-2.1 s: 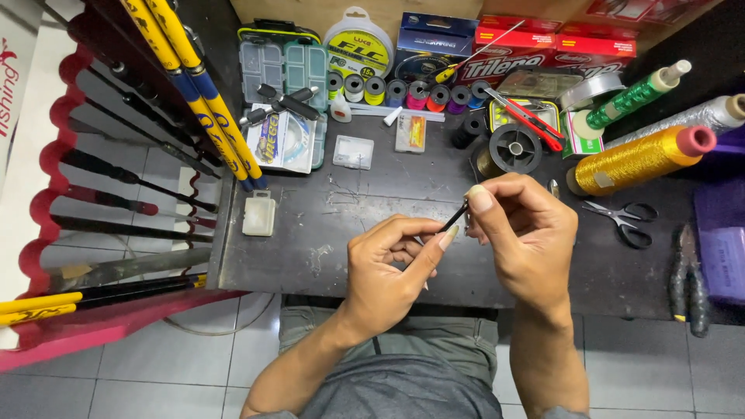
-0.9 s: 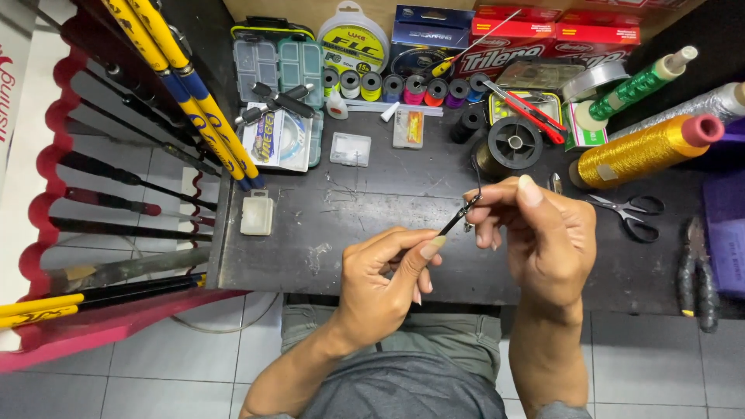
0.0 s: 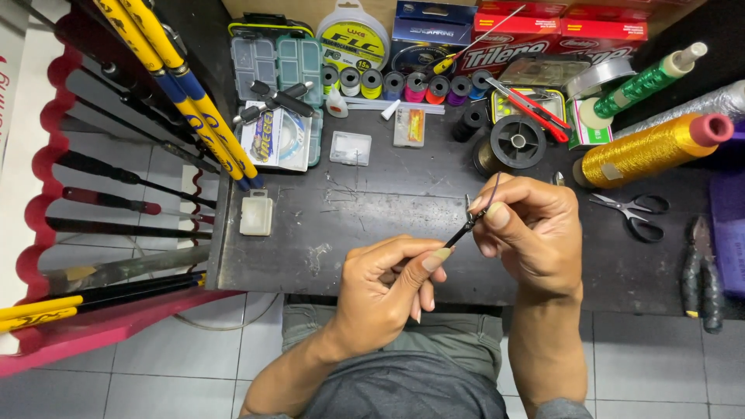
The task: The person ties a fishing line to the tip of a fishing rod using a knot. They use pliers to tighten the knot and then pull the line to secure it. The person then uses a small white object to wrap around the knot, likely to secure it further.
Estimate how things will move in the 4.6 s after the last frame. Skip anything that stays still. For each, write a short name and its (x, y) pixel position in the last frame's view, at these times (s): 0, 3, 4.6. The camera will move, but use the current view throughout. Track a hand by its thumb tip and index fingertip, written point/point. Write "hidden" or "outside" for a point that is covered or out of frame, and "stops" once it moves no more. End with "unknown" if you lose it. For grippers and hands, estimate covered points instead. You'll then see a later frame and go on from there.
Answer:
thin black telescopic fishing rod: (452, 241) (420, 204) (363, 270)
left hand: (435, 257)/(449, 254) (355, 313)/(351, 293) (361, 298)/(355, 280)

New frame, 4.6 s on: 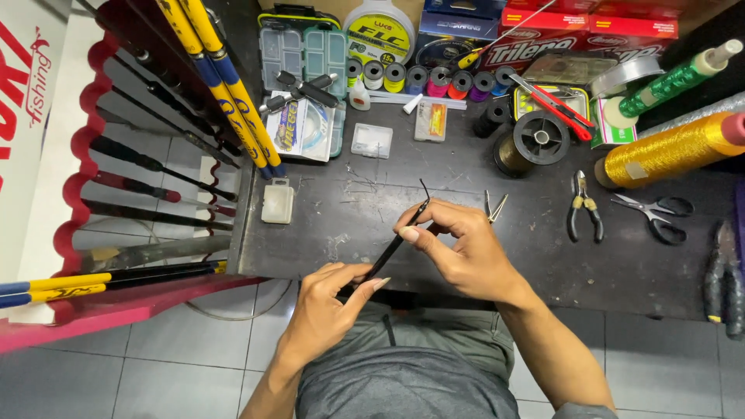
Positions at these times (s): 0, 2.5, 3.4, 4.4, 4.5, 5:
thin black telescopic fishing rod: (384, 257) (426, 251) (432, 275) (435, 267) (434, 268) (423, 271)
right hand: (404, 229)/(408, 240) (465, 211)/(457, 213) (485, 223)/(473, 221) (481, 219)/(470, 214) (481, 218)/(469, 212) (485, 210)/(469, 205)

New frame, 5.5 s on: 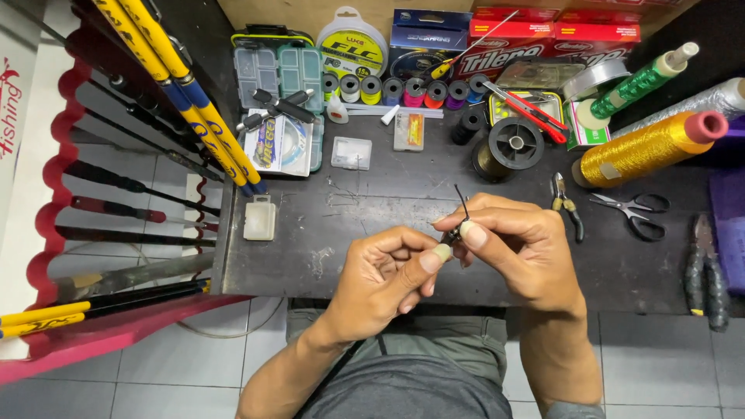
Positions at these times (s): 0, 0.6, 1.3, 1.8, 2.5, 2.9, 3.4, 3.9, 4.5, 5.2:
thin black telescopic fishing rod: (396, 296) (395, 289) (389, 288) (390, 290) (383, 288) (329, 255) (325, 256) (308, 248) (310, 244) (329, 257)
left hand: (439, 257)/(442, 261) (446, 264)/(438, 251) (431, 240)/(415, 238) (435, 245)/(420, 242) (418, 235)/(412, 230) (335, 209)/(348, 208) (341, 210)/(353, 207) (324, 206)/(337, 203) (328, 204)/(343, 203) (353, 214)/(369, 209)
right hand: (464, 229)/(439, 226) (480, 241)/(467, 237) (451, 248)/(446, 246) (450, 248)/(445, 250) (447, 245)/(438, 246) (422, 174)/(416, 178) (354, 185)/(367, 188) (362, 182)/(372, 184) (381, 164)/(380, 167) (377, 161)/(381, 163)

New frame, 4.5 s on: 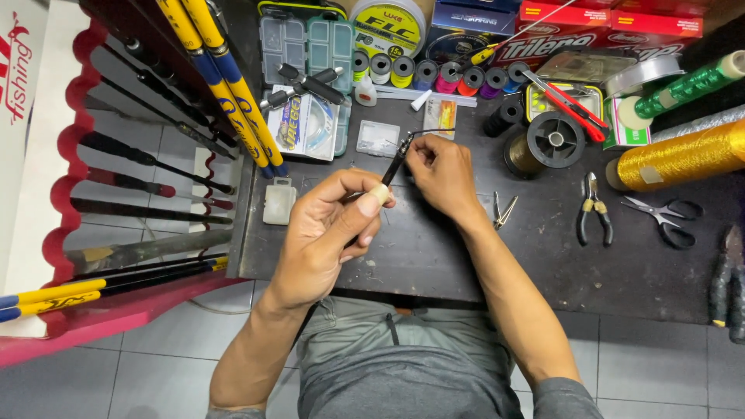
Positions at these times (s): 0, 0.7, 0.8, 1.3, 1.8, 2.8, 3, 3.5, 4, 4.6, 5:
thin black telescopic fishing rod: (352, 239) (370, 253) (373, 256) (391, 267) (393, 272) (393, 273) (394, 273) (393, 272) (386, 269) (360, 241) (373, 247)
short thin piece of dark line: hidden (407, 147) (411, 144) (464, 245) (456, 245) (455, 245) (456, 246) (462, 246) (528, 221) hidden hidden
left hand: (373, 197)/(387, 197) (399, 209)/(414, 204) (403, 211)/(418, 207) (421, 220)/(434, 220) (431, 223)/(442, 227) (433, 223)/(441, 229) (433, 223)/(442, 229) (433, 224)/(443, 228) (425, 226)/(428, 224) (405, 213)/(395, 215) (421, 223)/(408, 229)
right hand: (410, 152)/(409, 155) (408, 150)/(412, 151) (425, 153)/(426, 156) (480, 259)/(486, 253) (470, 263)/(476, 254) (469, 262)/(475, 255) (471, 262)/(477, 254) (479, 265)/(485, 257) (529, 231)/(526, 229) (396, 175)/(404, 177) (388, 168)/(397, 179)

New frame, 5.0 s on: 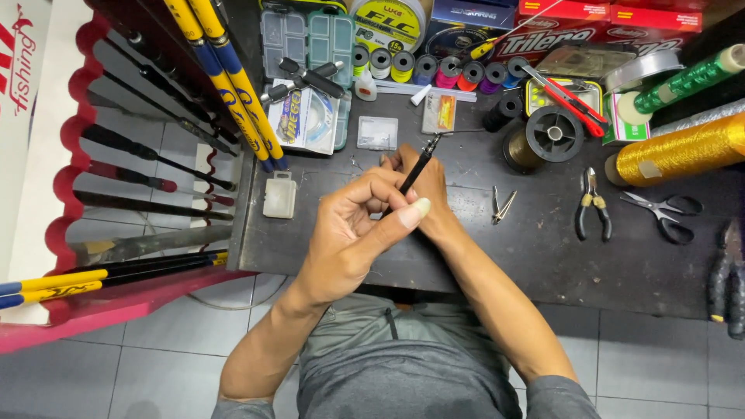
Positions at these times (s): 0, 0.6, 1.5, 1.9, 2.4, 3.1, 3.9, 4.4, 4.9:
thin black telescopic fishing rod: (370, 236) (381, 248) (391, 269) stops
left hand: (418, 213)/(404, 219) (428, 221)/(419, 228) (443, 231)/(443, 242) (444, 235)/(442, 246) (446, 236)/(445, 246) (448, 237)/(455, 243) (447, 230)/(450, 251) stops
right hand: (387, 163)/(396, 174) (453, 176)/(452, 192) (461, 229)/(462, 234) (467, 230)/(463, 239) (467, 229)/(465, 237) (473, 232)/(468, 239) (495, 226)/(462, 237) (494, 226)/(459, 232) (469, 228)/(466, 230)

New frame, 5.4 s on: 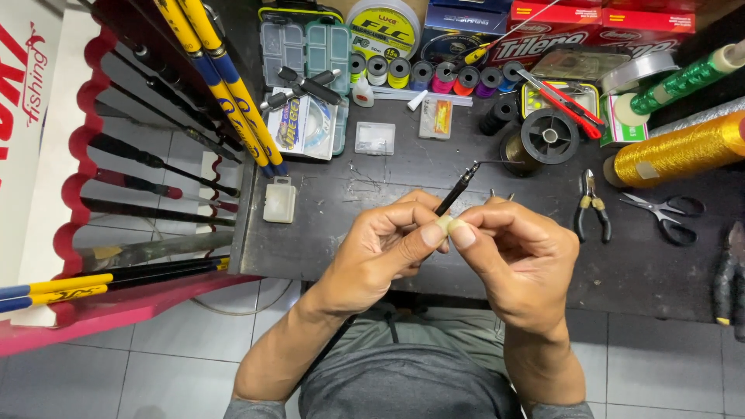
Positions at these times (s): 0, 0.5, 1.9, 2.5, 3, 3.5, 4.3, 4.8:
right hand: (457, 226)/(459, 233) (458, 228)/(459, 237) (458, 229)/(460, 235) (459, 228)/(460, 234) (458, 228)/(460, 235) (473, 229)/(466, 233) (475, 229)/(468, 235) (458, 225)/(459, 228)

